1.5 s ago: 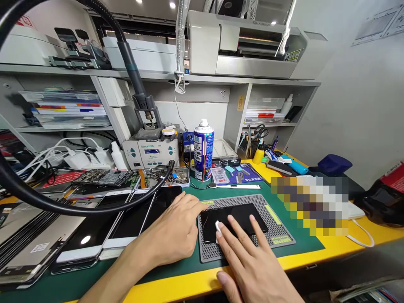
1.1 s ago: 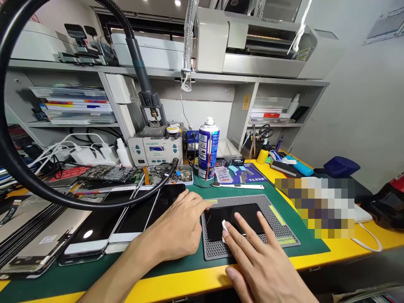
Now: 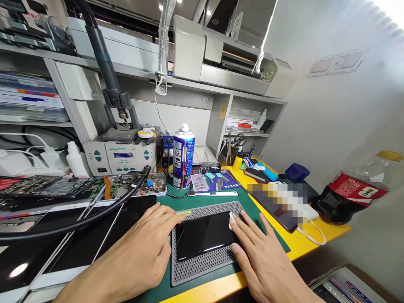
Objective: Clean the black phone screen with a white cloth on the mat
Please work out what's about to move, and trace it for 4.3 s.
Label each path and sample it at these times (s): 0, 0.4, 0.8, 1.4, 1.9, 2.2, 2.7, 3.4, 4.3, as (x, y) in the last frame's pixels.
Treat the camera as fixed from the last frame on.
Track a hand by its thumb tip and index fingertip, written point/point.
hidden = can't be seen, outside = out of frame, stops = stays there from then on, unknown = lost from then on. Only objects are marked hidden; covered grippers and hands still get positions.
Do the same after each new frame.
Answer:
small white cloth: (232, 221) (229, 212) (218, 215) (179, 225) (173, 231) (175, 243) (184, 246) (237, 233) (216, 235)
left hand: (165, 239)/(186, 221) (179, 251)/(188, 218) (179, 252)/(189, 218) (172, 254)/(186, 220) (166, 262)/(188, 219) (167, 260)/(187, 219) (162, 254)/(185, 218) (179, 255)/(186, 217) (179, 257)/(187, 220)
right hand: (234, 246)/(227, 222) (227, 233)/(223, 212) (214, 238)/(211, 216) (177, 256)/(172, 229) (172, 269)/(166, 241) (174, 289)/(169, 255) (180, 295)/(177, 260) (246, 265)/(234, 237) (216, 274)/(212, 244)

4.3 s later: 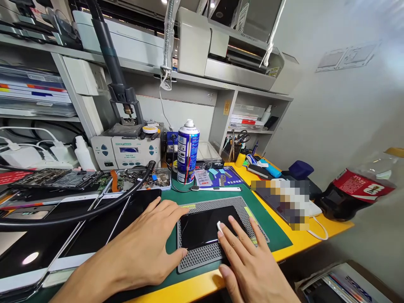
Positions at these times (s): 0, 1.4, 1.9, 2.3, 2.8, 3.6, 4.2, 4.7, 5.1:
black phone screen: (210, 226) (210, 226) (210, 226) (217, 223) (221, 222) (217, 222) (214, 224) (211, 225) (205, 226)
small white cloth: (220, 227) (221, 208) (234, 210) (238, 214) (241, 216) (232, 226) (237, 225) (214, 232) (229, 230)
left hand: (184, 247)/(192, 213) (186, 247)/(192, 211) (183, 242)/(195, 212) (187, 245)/(195, 210) (188, 244)/(196, 213) (188, 244)/(197, 213) (190, 245)/(196, 217) (191, 245)/(197, 216) (191, 246)/(191, 226)
right hand: (220, 264)/(216, 235) (221, 228)/(216, 209) (243, 232)/(232, 211) (249, 234)/(237, 212) (250, 245)/(240, 218) (240, 260)/(228, 230) (244, 261)/(233, 232) (220, 271)/(209, 240) (239, 267)/(225, 236)

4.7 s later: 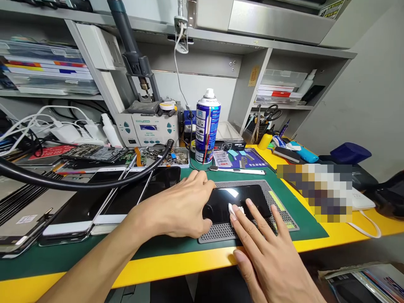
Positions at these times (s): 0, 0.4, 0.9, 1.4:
small white cloth: (234, 211) (251, 211) (237, 211) (248, 211)
left hand: (211, 221)/(217, 194) (211, 221)/(211, 203) (210, 221)/(212, 201) (208, 221)/(216, 192)
right hand: (241, 248)/(229, 218) (261, 248)/(247, 217) (245, 250)/(232, 219) (257, 246)/(244, 214)

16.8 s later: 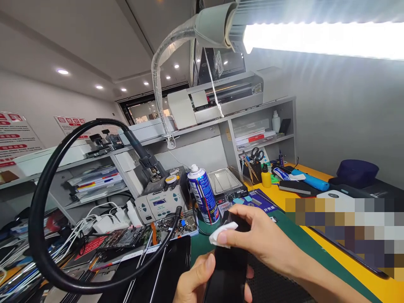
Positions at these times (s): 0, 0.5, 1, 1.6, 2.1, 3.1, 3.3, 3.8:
black phone screen: (228, 267) (223, 286) (215, 269) (198, 239) (191, 241) (203, 253) (201, 247) (200, 254)
small white cloth: (222, 234) (224, 213) (208, 223) (197, 275) (209, 268) (218, 243) (217, 222) (212, 256)
left hand: (209, 250)/(247, 273) (204, 251)/outside (197, 244)/(237, 261) (184, 231)/(207, 232) (175, 231)/(205, 229) (186, 240)/(212, 245) (185, 231)/(218, 234) (185, 233)/(219, 245)
right hand: (217, 234)/(226, 231) (217, 210)/(224, 228) (202, 225)/(212, 219) (188, 282)/(192, 253) (202, 261)/(199, 263) (214, 240)/(221, 236) (212, 218)/(218, 222) (206, 253)/(213, 247)

